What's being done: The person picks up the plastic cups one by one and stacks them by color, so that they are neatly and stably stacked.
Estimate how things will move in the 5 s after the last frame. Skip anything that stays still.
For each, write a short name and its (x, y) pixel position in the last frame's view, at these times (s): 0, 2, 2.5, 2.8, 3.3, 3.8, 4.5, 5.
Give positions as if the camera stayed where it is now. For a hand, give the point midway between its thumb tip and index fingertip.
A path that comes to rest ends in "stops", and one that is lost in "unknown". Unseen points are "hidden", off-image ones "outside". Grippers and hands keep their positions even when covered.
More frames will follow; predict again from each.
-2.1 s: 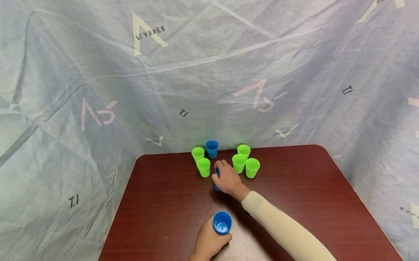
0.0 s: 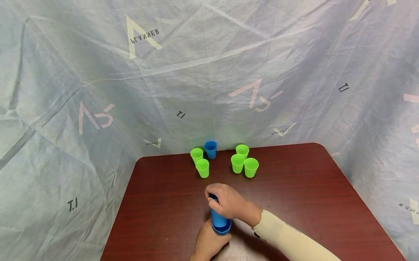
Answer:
blue plastic cup: (218, 213) (217, 227) (217, 226) (216, 224) (219, 222) stops
right hand: (210, 201) (214, 228) (211, 227) (209, 226) (212, 213) (216, 196) (214, 176) (214, 166)

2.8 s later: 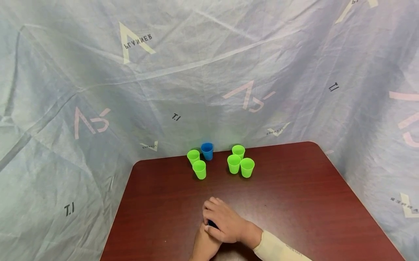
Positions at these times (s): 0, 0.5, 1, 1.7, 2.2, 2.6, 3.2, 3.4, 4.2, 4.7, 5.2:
right hand: (206, 226) (208, 213) (212, 196) (211, 176) (210, 167) (209, 162) (205, 157) (206, 156) (206, 152) (207, 150) (210, 150)

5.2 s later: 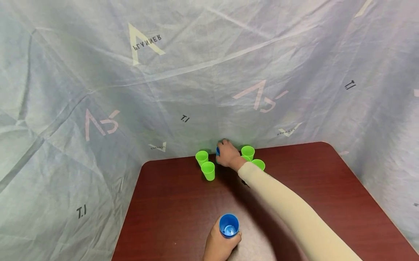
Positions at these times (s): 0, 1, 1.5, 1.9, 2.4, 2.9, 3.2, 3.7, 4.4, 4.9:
blue plastic cup: (219, 152) (221, 163) (224, 170) (224, 175) (225, 185) (225, 200) (227, 207) (228, 215) (225, 224) (223, 226)
right hand: (219, 150) (217, 152) (221, 160) (221, 165) (220, 173) (220, 186) (220, 193) (220, 205) (220, 225) (219, 226)

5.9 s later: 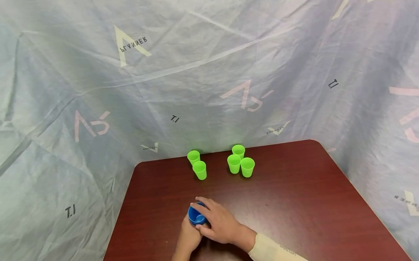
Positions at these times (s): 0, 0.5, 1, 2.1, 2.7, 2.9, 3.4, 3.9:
stack of blue plastic cups: (198, 220) (188, 218) stops
blue plastic cup: (197, 214) (187, 213) stops
green plastic cup: (247, 167) (247, 167) hidden hidden hidden hidden (241, 185) (235, 199)
left hand: (203, 215) (193, 216) (194, 216) (192, 225) (214, 247) (218, 244) (220, 241) (222, 238)
right hand: (195, 215) (221, 185) (239, 164) (244, 165) (246, 169) (246, 171) (241, 178) (234, 188)

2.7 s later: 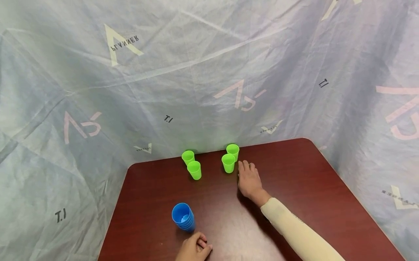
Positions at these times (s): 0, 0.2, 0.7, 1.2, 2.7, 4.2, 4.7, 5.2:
green plastic cup: hidden hidden (235, 184) (230, 198) (224, 218) stops
left hand: (210, 247) (213, 244) (216, 241) (217, 238) (224, 222) stops
right hand: (240, 168) (240, 170) (235, 178) (229, 187) (218, 219) (219, 206) (221, 187) (222, 172)

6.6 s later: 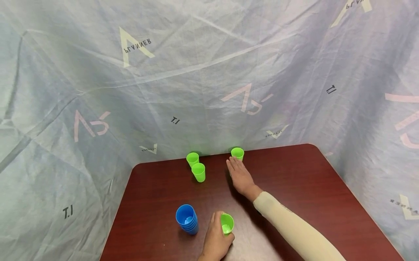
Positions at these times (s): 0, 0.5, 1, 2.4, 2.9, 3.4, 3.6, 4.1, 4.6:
green plastic cup: hidden (230, 172) (227, 180) (226, 215) (225, 223) stops
right hand: (231, 167) (230, 166) (227, 169) (220, 213) (219, 226) (217, 225) (216, 225) (216, 225) (214, 220)

